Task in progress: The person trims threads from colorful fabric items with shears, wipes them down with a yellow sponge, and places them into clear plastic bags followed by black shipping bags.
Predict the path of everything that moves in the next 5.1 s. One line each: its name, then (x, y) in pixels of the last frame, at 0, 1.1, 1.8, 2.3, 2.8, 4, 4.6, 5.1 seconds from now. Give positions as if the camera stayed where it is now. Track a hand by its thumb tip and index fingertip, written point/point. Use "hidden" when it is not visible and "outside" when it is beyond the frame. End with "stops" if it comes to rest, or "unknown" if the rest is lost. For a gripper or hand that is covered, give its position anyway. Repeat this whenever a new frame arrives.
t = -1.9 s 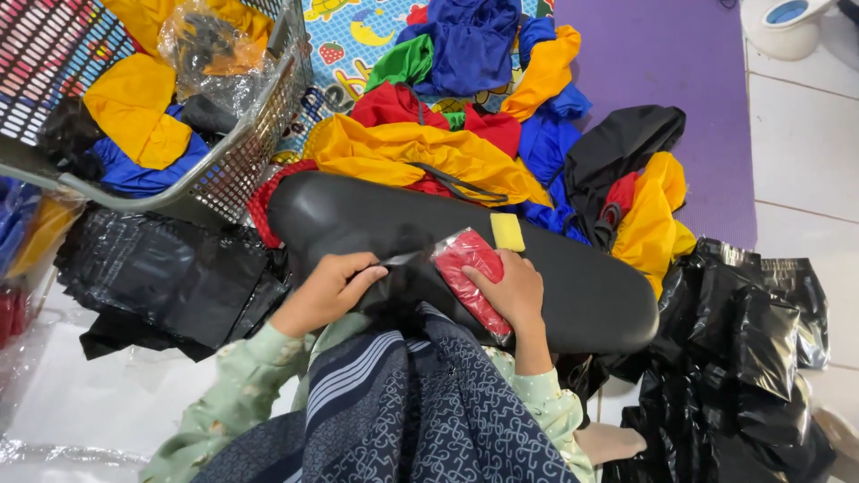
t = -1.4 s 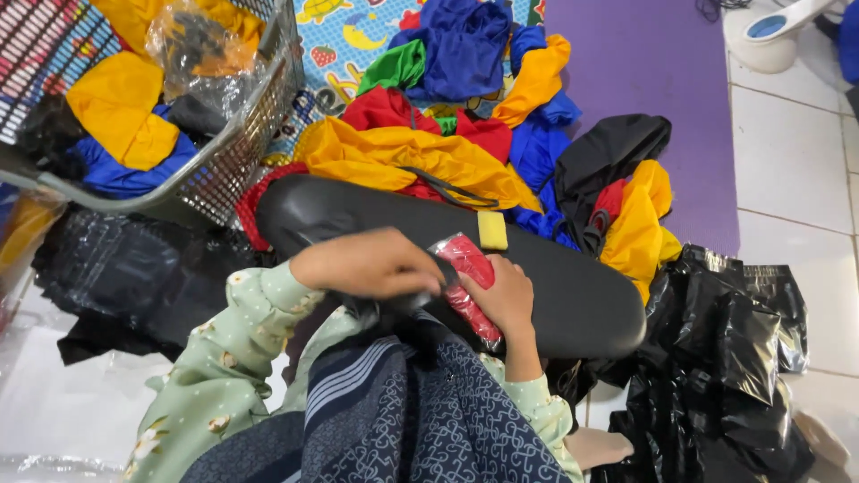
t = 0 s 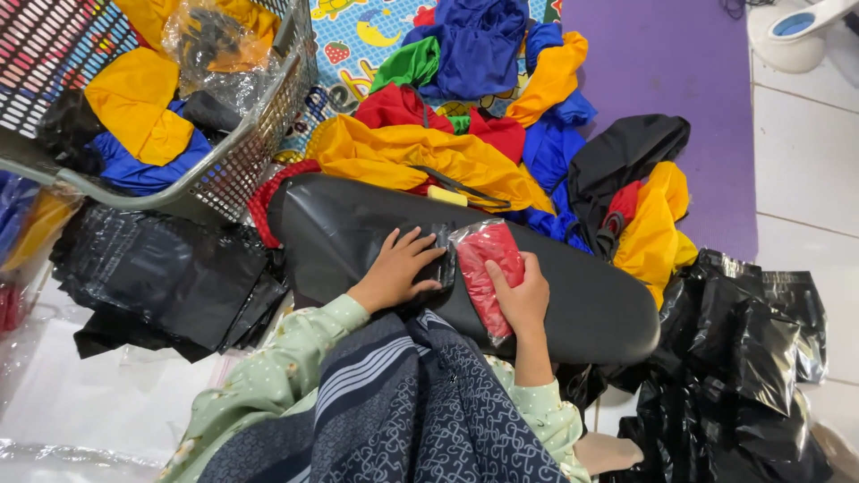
red fabric in clear plastic bag: (489, 276) (469, 264) (466, 262) (454, 258) (451, 246) (444, 280) (449, 274) (469, 275)
black shipping bag: (365, 241) (364, 241) (366, 231) (359, 238) (363, 239) (401, 214) (412, 215) (424, 218)
left hand: (438, 288)/(440, 251) (425, 252)/(418, 231) (425, 234)/(420, 237) (450, 264)/(442, 224) (443, 268)/(438, 229) (393, 273)/(404, 269) (393, 265)/(400, 263) (411, 266)/(416, 266)
right hand: (487, 263)/(510, 258) (465, 257)/(487, 236) (460, 252)/(486, 234) (456, 262)/(461, 244) (445, 254)/(453, 244) (440, 314)/(425, 283) (442, 297)/(427, 272) (457, 285)/(449, 263)

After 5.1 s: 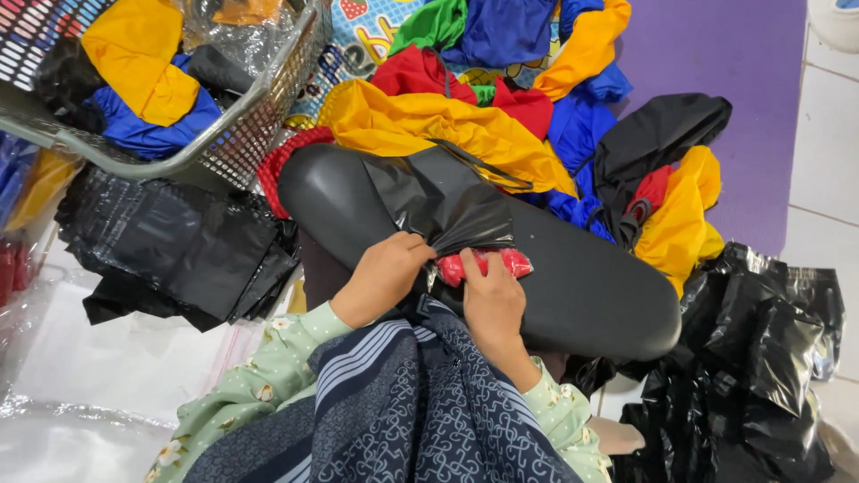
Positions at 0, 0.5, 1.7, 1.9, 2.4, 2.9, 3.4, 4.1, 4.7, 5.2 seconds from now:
black shipping bag: (440, 205) (468, 208) (447, 231) (449, 236) (454, 254) (443, 264) (445, 270) (441, 288) (462, 256) (466, 240)
left hand: (424, 255)/(430, 256) (440, 291)/(432, 246) (446, 322)/(438, 330) (448, 321)/(431, 331) (431, 353)/(403, 353) (402, 284)/(415, 259) (383, 290)/(388, 285) (403, 305)/(417, 289) (410, 238)/(410, 256) (484, 307)/(499, 270)
right hand: (471, 275)/(464, 252) (469, 276)/(472, 251) (451, 297)/(449, 294) (449, 301)/(451, 302) (446, 324)/(456, 337) (506, 301)/(493, 283) (513, 321)/(501, 311) (487, 310)/(482, 306) (504, 286)/(501, 274) (517, 283)/(524, 267)

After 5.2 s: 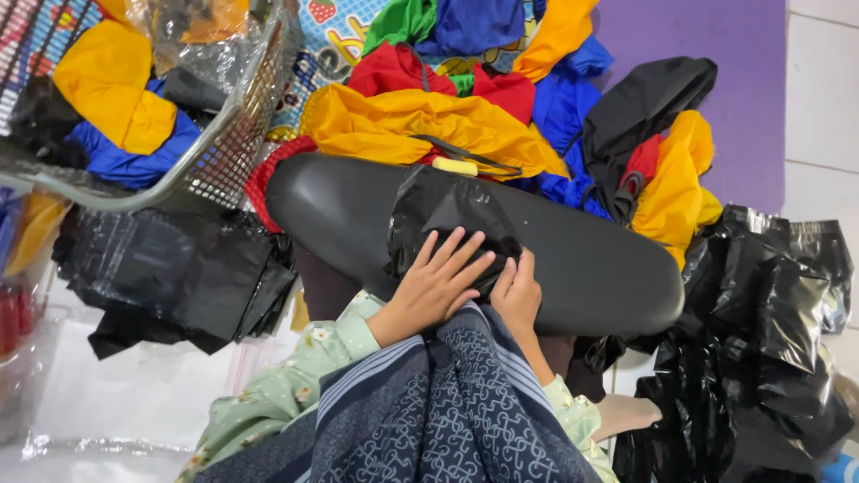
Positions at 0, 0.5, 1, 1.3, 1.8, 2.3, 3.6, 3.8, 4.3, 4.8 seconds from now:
black shipping bag: (452, 225) (447, 224) (459, 221) (462, 221) (464, 229) (479, 273) (466, 267) (551, 239) (760, 309) (740, 280)
left hand: (477, 291)/(487, 252) (465, 263)/(480, 237) (442, 230)/(410, 190) (443, 234)/(419, 185) (438, 231)/(406, 173) (440, 266)/(439, 261) (411, 232)/(414, 236) (405, 237)/(410, 231) (421, 221)/(426, 214) (464, 163)/(464, 151)
right hand: (509, 261)/(516, 244) (462, 271)/(470, 234) (465, 254)/(474, 225) (473, 257)/(495, 210) (492, 247)/(505, 234) (499, 292)/(502, 292) (462, 309)/(461, 245) (541, 272)/(547, 229) (736, 301)/(799, 302) (599, 168)/(613, 147)

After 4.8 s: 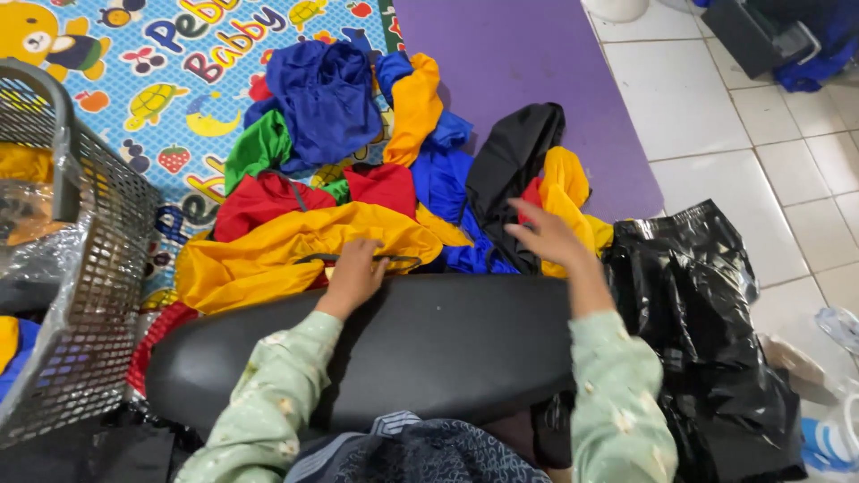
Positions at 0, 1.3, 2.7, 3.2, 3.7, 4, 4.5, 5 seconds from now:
red fabric cover with black trim: (381, 186) (341, 245) (372, 241) (427, 274) (424, 262) (415, 255) (409, 282) (268, 288)
bright blue fabric cover: (443, 184) (413, 168) (439, 206) stops
yellow fabric cover: (415, 107) (451, 77) (501, 169) stops
left hand: (386, 260)/(383, 248) (374, 232)/(363, 216) (331, 243)/(319, 187) (453, 350)/(467, 290) (397, 276)/(389, 256) (389, 272)/(391, 264) (379, 236)/(374, 231) (366, 190)/(353, 173)
right hand: (512, 227)/(518, 202) (479, 110)/(484, 95) (468, 265)/(452, 235) (580, 375)/(584, 346) (591, 384)/(592, 381) (582, 388)/(582, 378) (597, 418)/(597, 390) unknown

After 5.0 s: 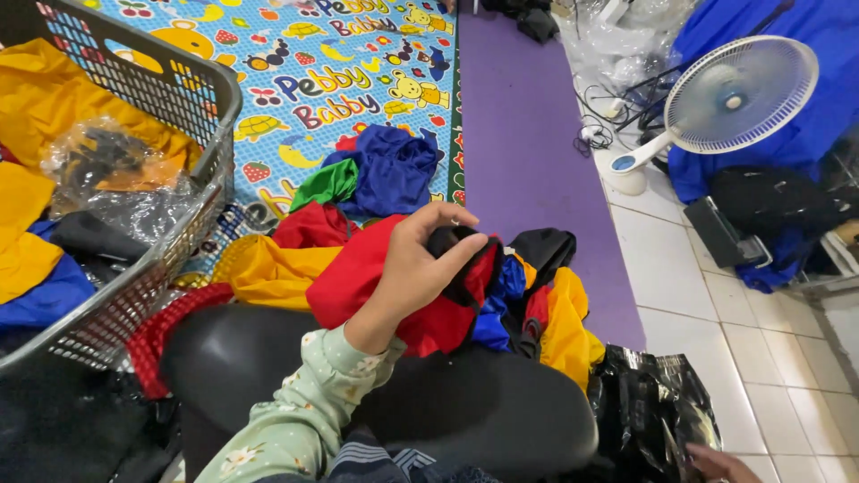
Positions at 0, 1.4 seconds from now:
red fabric cover with black trim: (403, 288) (432, 304)
left hand: (480, 242)/(475, 227) (449, 285)/(452, 285)

